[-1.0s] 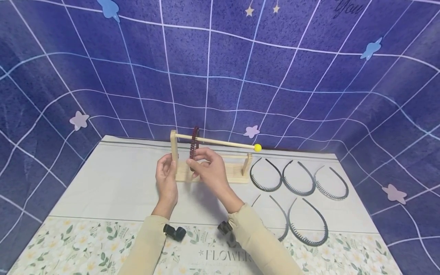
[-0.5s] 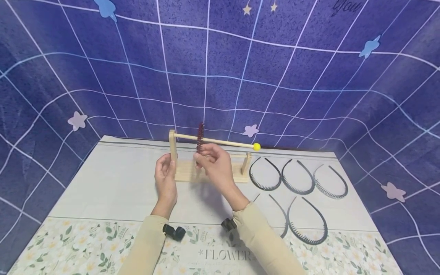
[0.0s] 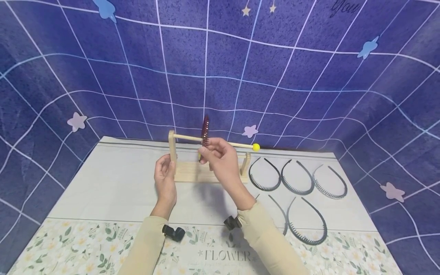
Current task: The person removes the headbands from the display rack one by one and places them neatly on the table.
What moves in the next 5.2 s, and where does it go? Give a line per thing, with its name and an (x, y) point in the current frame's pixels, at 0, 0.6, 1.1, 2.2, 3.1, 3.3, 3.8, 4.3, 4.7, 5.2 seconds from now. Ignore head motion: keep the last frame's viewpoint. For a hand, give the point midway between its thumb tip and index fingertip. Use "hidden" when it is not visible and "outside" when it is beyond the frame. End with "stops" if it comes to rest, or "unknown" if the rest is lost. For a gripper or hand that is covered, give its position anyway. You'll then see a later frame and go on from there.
dark red toothed headband: (206, 134) (219, 132) (233, 135) (270, 139) (298, 159) (306, 164) (327, 183) (341, 207) (352, 221) (351, 228)
right hand: (197, 147) (211, 143) (226, 146) (267, 149) (297, 177) (307, 183) (337, 201) (351, 228) (362, 240) (363, 245)

